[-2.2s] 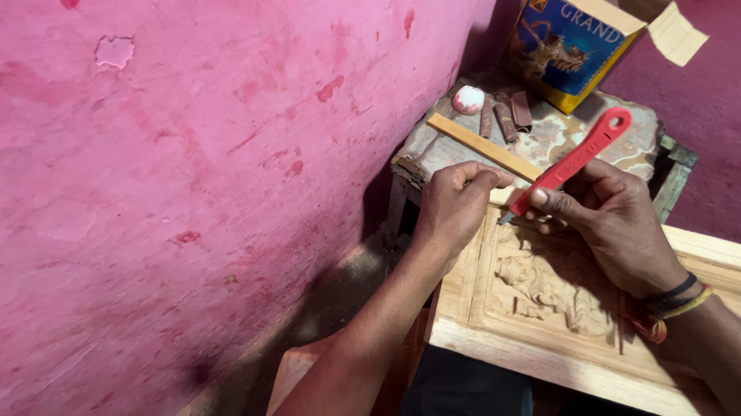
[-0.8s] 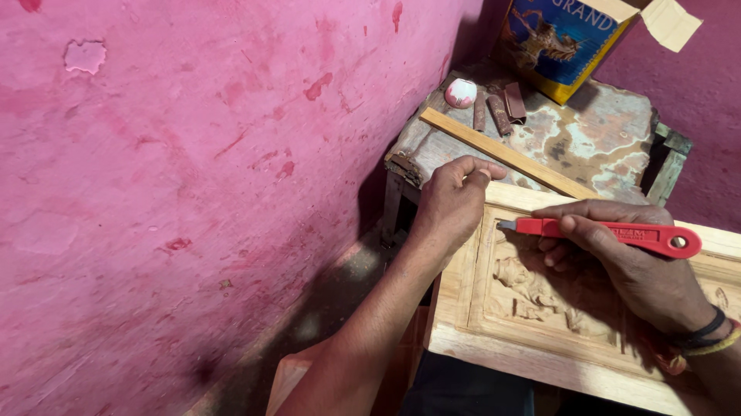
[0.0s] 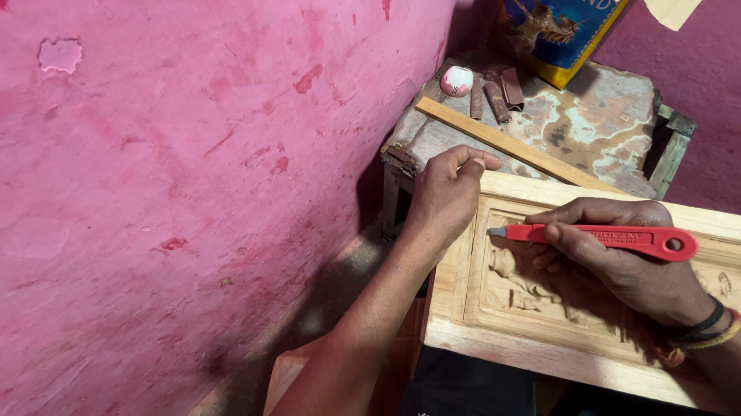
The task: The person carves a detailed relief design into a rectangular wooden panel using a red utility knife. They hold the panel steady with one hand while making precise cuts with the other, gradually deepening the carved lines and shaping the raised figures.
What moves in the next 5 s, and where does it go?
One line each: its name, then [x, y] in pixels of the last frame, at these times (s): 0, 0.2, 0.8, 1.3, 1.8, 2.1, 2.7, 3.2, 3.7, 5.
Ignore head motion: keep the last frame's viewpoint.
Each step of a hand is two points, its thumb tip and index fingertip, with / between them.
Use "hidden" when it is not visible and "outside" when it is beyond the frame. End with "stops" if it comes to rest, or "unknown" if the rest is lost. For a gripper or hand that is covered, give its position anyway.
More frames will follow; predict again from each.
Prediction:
red utility knife: [595, 238] [594, 233] [594, 236] [595, 232] [595, 233] [595, 238] [603, 227] [600, 221] [598, 226] [620, 172]
left hand: [479, 157]/[495, 165] [477, 158]/[496, 165] [478, 159]/[497, 166] [478, 159]/[496, 165] [478, 159]/[497, 166] [478, 159]/[496, 166] [481, 159]/[499, 166] [479, 160]/[498, 165] [478, 157]/[497, 166] [539, 200]/[530, 192]
right hand: [556, 228]/[538, 222] [558, 224]/[540, 221] [554, 226]/[540, 227] [556, 228]/[540, 226] [557, 230]/[540, 226] [555, 234]/[543, 232] [557, 230]/[544, 214] [557, 228]/[545, 220] [551, 237]/[540, 225] [664, 177]/[637, 177]

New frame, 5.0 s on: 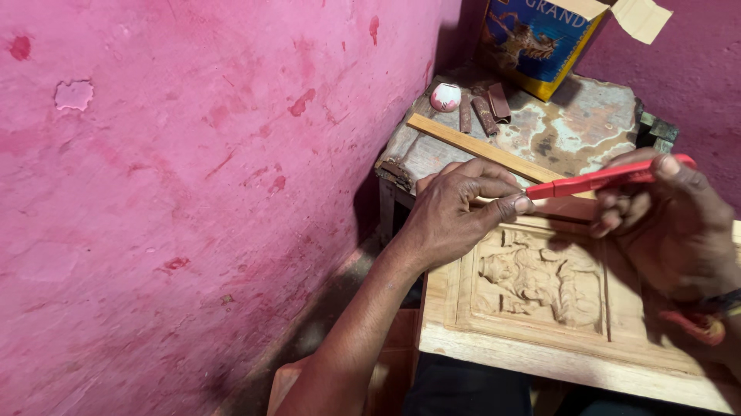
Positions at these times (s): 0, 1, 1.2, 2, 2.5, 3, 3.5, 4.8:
red utility knife: [608, 178] [590, 205] [583, 212] [557, 227] [556, 231] [555, 229] stops
left hand: [530, 207]/[523, 200] [526, 208]/[522, 199] [511, 175]/[518, 182] [487, 153]/[498, 159] [489, 156]/[499, 162] stops
right hand: [651, 182]/[625, 183] [563, 216]/[567, 191] [548, 223]/[553, 197] [536, 241]/[554, 222] [529, 242]/[552, 229] [533, 243]/[556, 227] [536, 242]/[557, 226] [532, 241]/[557, 221]

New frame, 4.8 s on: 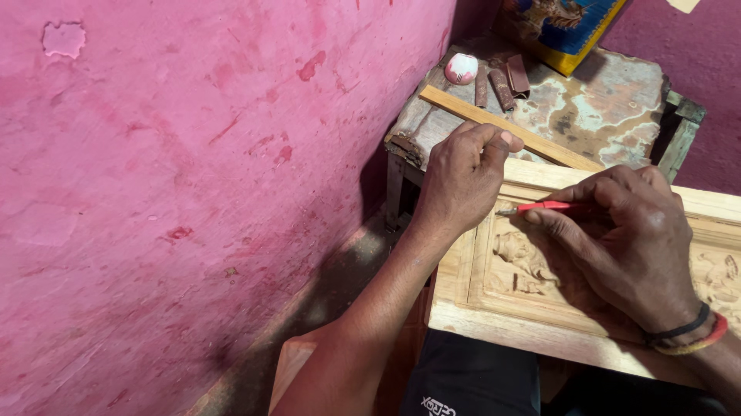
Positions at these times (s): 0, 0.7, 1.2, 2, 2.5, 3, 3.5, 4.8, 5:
red utility knife: [571, 206] [569, 212] [570, 195] [569, 197] [567, 201] [569, 204] [616, 175] [588, 224] [585, 223]
left hand: [504, 134]/[515, 143] [504, 132]/[514, 142] [504, 133]/[515, 143] [502, 135]/[514, 142] [504, 134]/[514, 143] [504, 135]/[514, 144] [546, 158]/[535, 160] [502, 129]/[511, 138] [504, 130]/[511, 143]
right hand: [546, 222]/[573, 202] [549, 227]/[569, 208] [551, 210]/[571, 195] [549, 213]/[568, 194] [549, 214]/[569, 197] [550, 217]/[571, 201] [597, 170]/[608, 160] [570, 227]/[582, 209] [570, 228]/[579, 208]

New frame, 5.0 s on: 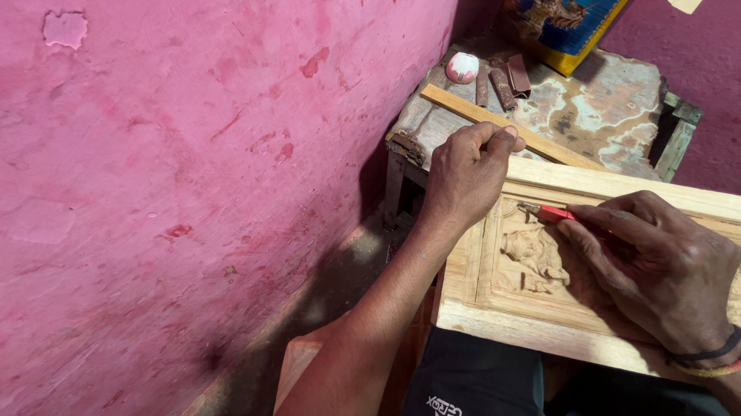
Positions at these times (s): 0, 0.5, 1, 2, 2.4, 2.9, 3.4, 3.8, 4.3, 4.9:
red utility knife: [591, 225] [593, 226] [594, 223] [569, 222] [570, 218] [624, 186] [660, 193] [666, 218] [660, 226] [656, 216]
left hand: [511, 131]/[516, 144] [510, 131]/[518, 145] [510, 133]/[517, 147] [510, 134]/[517, 147] [508, 137]/[514, 152] [567, 174]/[547, 175] [566, 182]/[548, 179] [567, 181]/[550, 182] [533, 152]/[536, 151] [544, 155]/[530, 162]
right hand: [576, 230]/[585, 210] [574, 230]/[585, 213] [574, 232]/[584, 215] [570, 236]/[582, 221] [570, 232]/[583, 220] [630, 199]/[634, 184] [670, 200]/[667, 178] [624, 214]/[599, 209] [609, 225]/[586, 217] [614, 206]/[577, 204]

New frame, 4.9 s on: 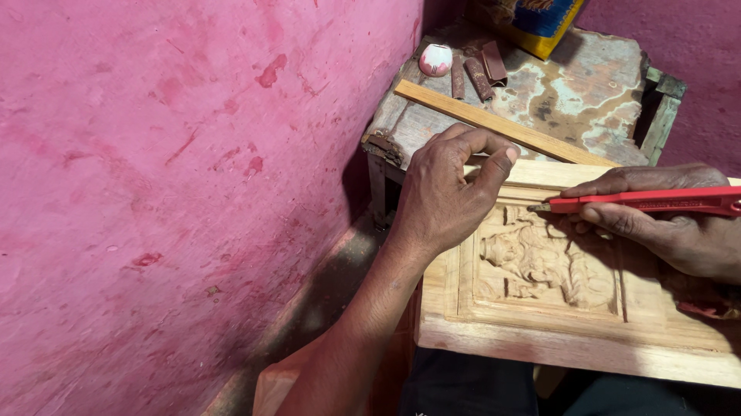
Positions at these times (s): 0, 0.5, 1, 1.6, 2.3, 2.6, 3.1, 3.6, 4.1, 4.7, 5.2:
red utility knife: [644, 202] [645, 197] [646, 194] [642, 192] [647, 212] [654, 219] [647, 225] [651, 222] [651, 218] [654, 217] [647, 225]
left hand: [515, 151]/[503, 159] [514, 150]/[502, 161] [515, 151]/[503, 160] [512, 152]/[504, 160] [513, 153]/[509, 156] [503, 152]/[513, 156] stops
right hand: [599, 195]/[561, 194] [590, 206]/[571, 206] [585, 206]/[560, 201] [582, 208]/[566, 204] [581, 215]/[567, 206] [593, 220]/[578, 212] [573, 243]/[562, 220] [588, 232]/[571, 222] [583, 232]/[562, 215] [591, 221]/[572, 215] [582, 231]/[573, 217]

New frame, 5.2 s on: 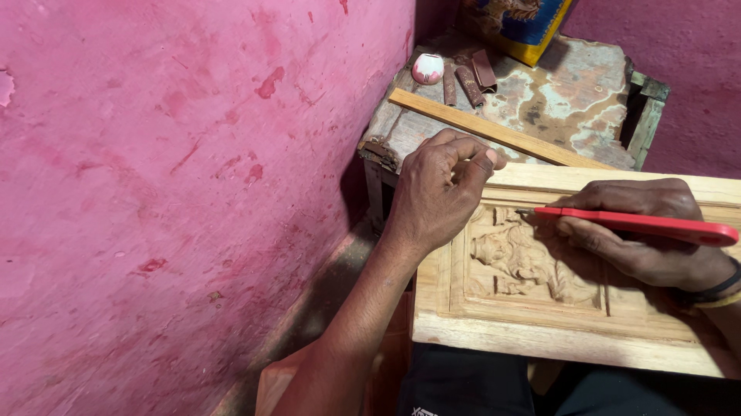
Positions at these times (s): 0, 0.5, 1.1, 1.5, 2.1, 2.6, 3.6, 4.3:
red utility knife: [629, 222] [637, 228] [640, 235] [628, 227] [620, 243] [632, 223] [631, 223] [708, 164]
left hand: [489, 153]/[500, 159] [489, 155]/[499, 159] [490, 156]/[497, 160] [490, 157]/[497, 162] [493, 155]/[498, 161] [489, 158]/[496, 161] [490, 158]/[494, 162] [499, 166]/[492, 171]
right hand: [568, 229]/[560, 216] [574, 225]/[565, 216] [558, 238]/[558, 222] [556, 242]/[554, 224] [550, 234]/[550, 222] [564, 242]/[559, 227] [560, 234]/[554, 223] [686, 159]/[663, 182]

